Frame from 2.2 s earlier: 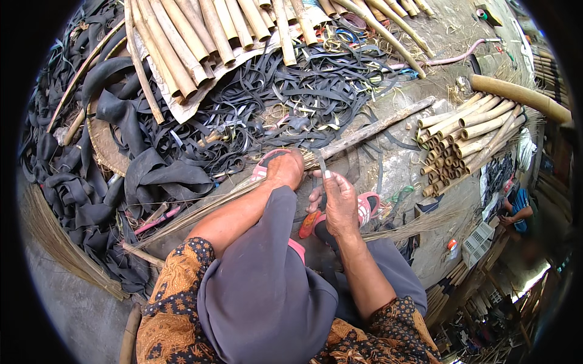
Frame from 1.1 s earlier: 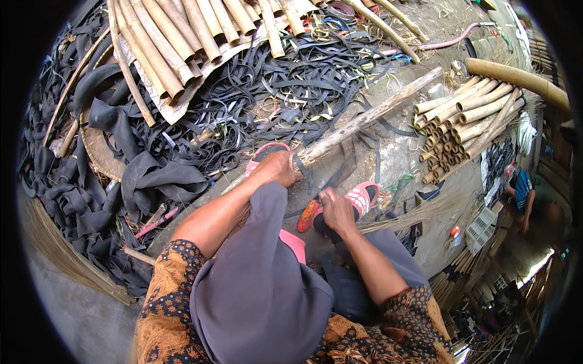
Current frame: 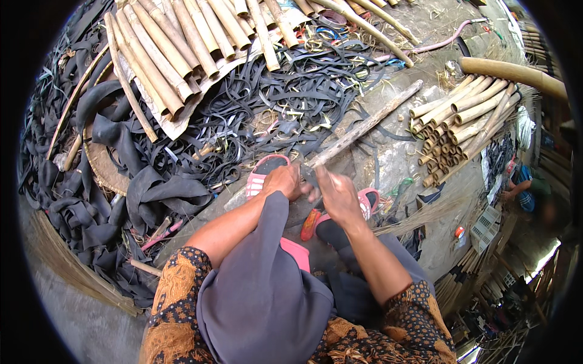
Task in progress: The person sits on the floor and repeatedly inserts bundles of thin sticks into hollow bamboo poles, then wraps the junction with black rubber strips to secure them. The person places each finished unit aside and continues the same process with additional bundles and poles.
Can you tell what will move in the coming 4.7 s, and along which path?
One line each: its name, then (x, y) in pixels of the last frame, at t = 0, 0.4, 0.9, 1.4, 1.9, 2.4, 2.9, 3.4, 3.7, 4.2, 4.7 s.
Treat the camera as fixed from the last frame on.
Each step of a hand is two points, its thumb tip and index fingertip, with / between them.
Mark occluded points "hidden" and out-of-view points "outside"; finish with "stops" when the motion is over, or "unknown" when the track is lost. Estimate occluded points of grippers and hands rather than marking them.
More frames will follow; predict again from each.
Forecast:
bamboo pole with stick bristles: (357, 132) (357, 133) (354, 138) (351, 134) (349, 132) (344, 107) (391, 157) (365, 131) (357, 136) (351, 135) (346, 126)
black rubber strip: (307, 172) (312, 179) (310, 182) (307, 180) (306, 176) (297, 187) (312, 184) (292, 167) (307, 177) (303, 180) (300, 187)
left hand: (298, 186)/(295, 173) (306, 183)/(296, 165) (301, 181)/(299, 187) (295, 184)/(288, 177) (296, 183)/(285, 177) (290, 173)/(286, 173) (325, 211)/(307, 213) (300, 189)/(289, 182) (301, 187)/(289, 180) (296, 184)/(282, 174) (285, 174)/(284, 167)
right hand: (317, 171)/(309, 185) (326, 197)/(320, 199) (325, 194)/(315, 200) (321, 189)/(312, 197) (322, 181)/(310, 191) (328, 225)/(327, 232) (311, 161)/(310, 155) (280, 159)/(293, 167) (317, 173)/(310, 191) (314, 185)/(307, 194) (327, 219)/(326, 232)

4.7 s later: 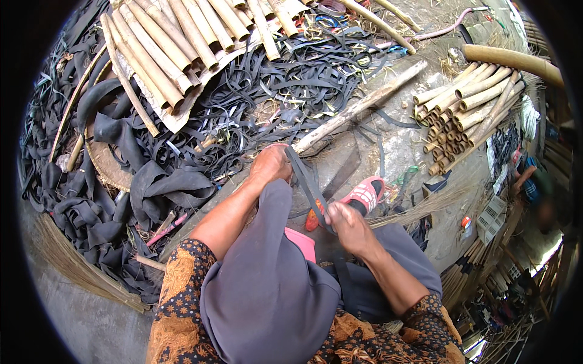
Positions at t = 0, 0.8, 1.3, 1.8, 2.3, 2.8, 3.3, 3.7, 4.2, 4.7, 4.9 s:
bamboo pole with stick bristles: (349, 114) (368, 112) (364, 112) (352, 115) (381, 125) (359, 114) (358, 116) (358, 113) (384, 115) (393, 129) (368, 119)
black rubber strip: (303, 176) (304, 155) (296, 157) (297, 158) (307, 169) (299, 155) (296, 159) (296, 161) (311, 163) (311, 165) (302, 156)
left hand: (289, 163)/(287, 156) (311, 173)/(300, 166) (293, 166)/(290, 158) (296, 164)/(285, 158) (305, 183)/(303, 177) (305, 171)/(294, 165) (295, 170)/(288, 160) (292, 169)/(283, 154) (308, 172)/(302, 164) (324, 189)/(322, 173) (310, 173)/(295, 156)
right hand: (332, 207)/(331, 221) (327, 162)/(330, 164) (295, 139)/(298, 160) (297, 181)/(298, 185) (334, 192)/(336, 197) (321, 162)/(326, 160) (300, 151)/(296, 163) (298, 170)/(297, 176) (338, 206)/(338, 209) (322, 153)/(322, 141) (315, 147)/(317, 147)

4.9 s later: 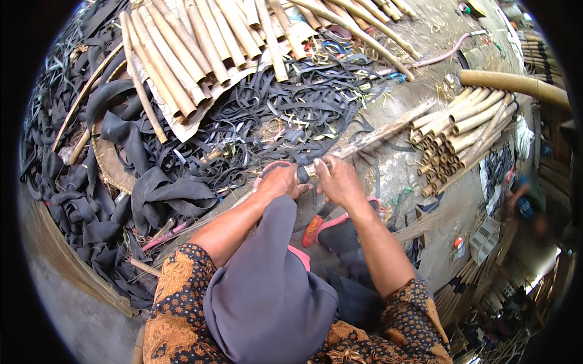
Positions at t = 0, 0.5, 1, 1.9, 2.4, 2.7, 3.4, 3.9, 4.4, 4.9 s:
bamboo pole with stick bristles: (366, 142) (355, 141) (368, 137) (357, 140) (350, 144) (349, 142) (353, 145) (362, 146) (369, 142) (366, 145)
black rubber strip: (303, 174) (304, 177) (306, 185) (289, 166) (301, 179) (301, 177) (300, 187) (304, 182) stops
left hand: (310, 191)/(296, 174) (298, 186)/(290, 176) (299, 187)/(296, 179) (286, 187)/(286, 168) (298, 186)/(288, 169) (296, 183)/(283, 172) (303, 179)/(296, 190) (312, 192)/(301, 178) stops
right hand: (316, 166)/(318, 166) (317, 184)/(309, 188) (334, 233)/(333, 240) (297, 146)/(293, 165) (312, 192)/(307, 200) (314, 189)/(312, 204) (308, 207)/(310, 213) (319, 174)/(320, 164) (316, 176)/(315, 168) (310, 178)/(316, 175)

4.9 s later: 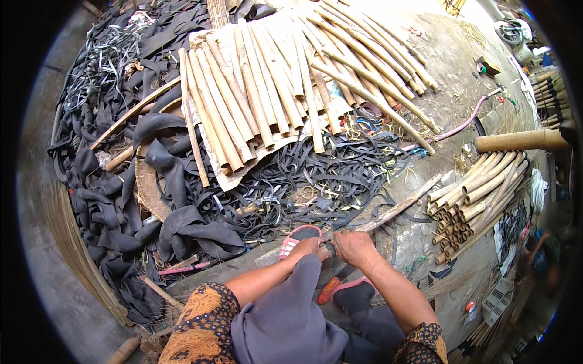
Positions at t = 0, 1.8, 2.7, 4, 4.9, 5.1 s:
bamboo pole with stick bristles: (387, 217) (379, 224) (377, 217) (417, 301) (502, 272) (498, 281)
black rubber strip: (330, 247) (330, 244) (324, 215) (437, 131) (551, 237) (541, 252)
left hand: (330, 256)/(326, 240) (325, 236)/(324, 240) (280, 222)/(279, 219) unknown
right hand: (334, 243)/(340, 240) (351, 252)/(359, 245) (336, 226)/(332, 207) (487, 250)/(486, 227) (397, 274)/(392, 271) (426, 274)/(418, 274)

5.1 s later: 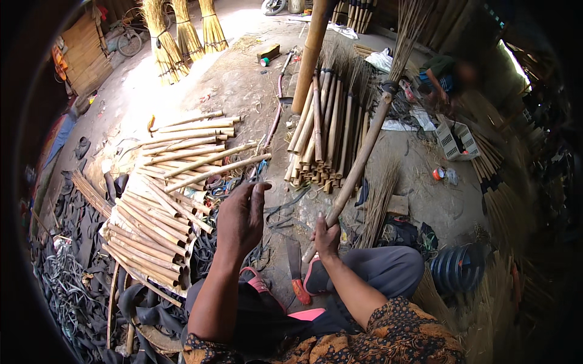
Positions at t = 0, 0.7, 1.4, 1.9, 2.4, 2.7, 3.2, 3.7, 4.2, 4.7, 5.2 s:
bamboo pole with stick bristles: (364, 153) (317, 114) (309, 116) stops
black rubber strip: (390, 88) (320, 70) stops
bundle of thin sticks: (381, 202) (381, 202) (381, 202) (381, 202) (381, 202) (381, 202) (376, 217) (376, 215) (375, 217) (376, 218) (378, 213)
left hand: (261, 188)/(265, 188) (255, 214)/(252, 211) (258, 213)/(257, 213) (337, 289)/(325, 264) (127, 193)/(143, 185) (136, 208)/(143, 205) (157, 204)/(163, 205) (157, 208)/(163, 212) (160, 211)/(166, 217) (165, 211)/(169, 217) (167, 211)/(171, 217)
right hand: (318, 216)/(319, 222) (310, 143)/(331, 140) (304, 143)/(315, 142) (260, 201)/(251, 209) (394, 221)/(391, 219) (361, 253)/(365, 256) (354, 254)/(361, 257) (358, 250)/(364, 253) (352, 256)/(361, 257) (359, 255)/(368, 257) (360, 253)/(364, 256)

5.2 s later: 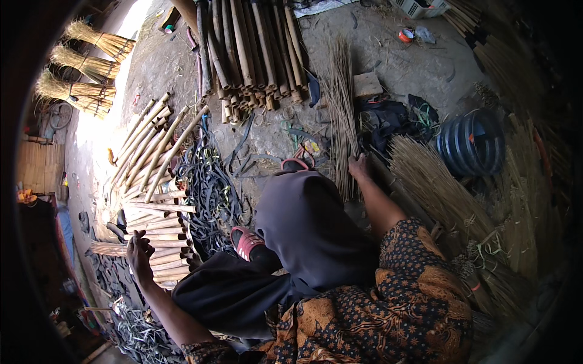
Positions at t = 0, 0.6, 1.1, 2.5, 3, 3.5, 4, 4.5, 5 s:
bundle of thin sticks: (344, 105) (348, 106) (346, 105) outside (123, 206) (183, 179) (137, 211) (140, 256) (107, 148)
left hand: (134, 232)/(143, 232) (137, 238)/(146, 238) (139, 232)/(147, 234) (165, 222)/(175, 213) (132, 226)/(155, 221) (225, 198)/(238, 206) (173, 213)/(193, 216) (154, 234)/(174, 236) (127, 187)/(158, 197)
right hand: (348, 156)/(356, 156) (358, 157)/(372, 152) (354, 154)/(357, 161) (369, 82)/(377, 81) (206, 226)/(205, 215) (251, 215)/(250, 212) (225, 222)/(223, 211) (208, 185)/(202, 197) (189, 208)/(187, 191)

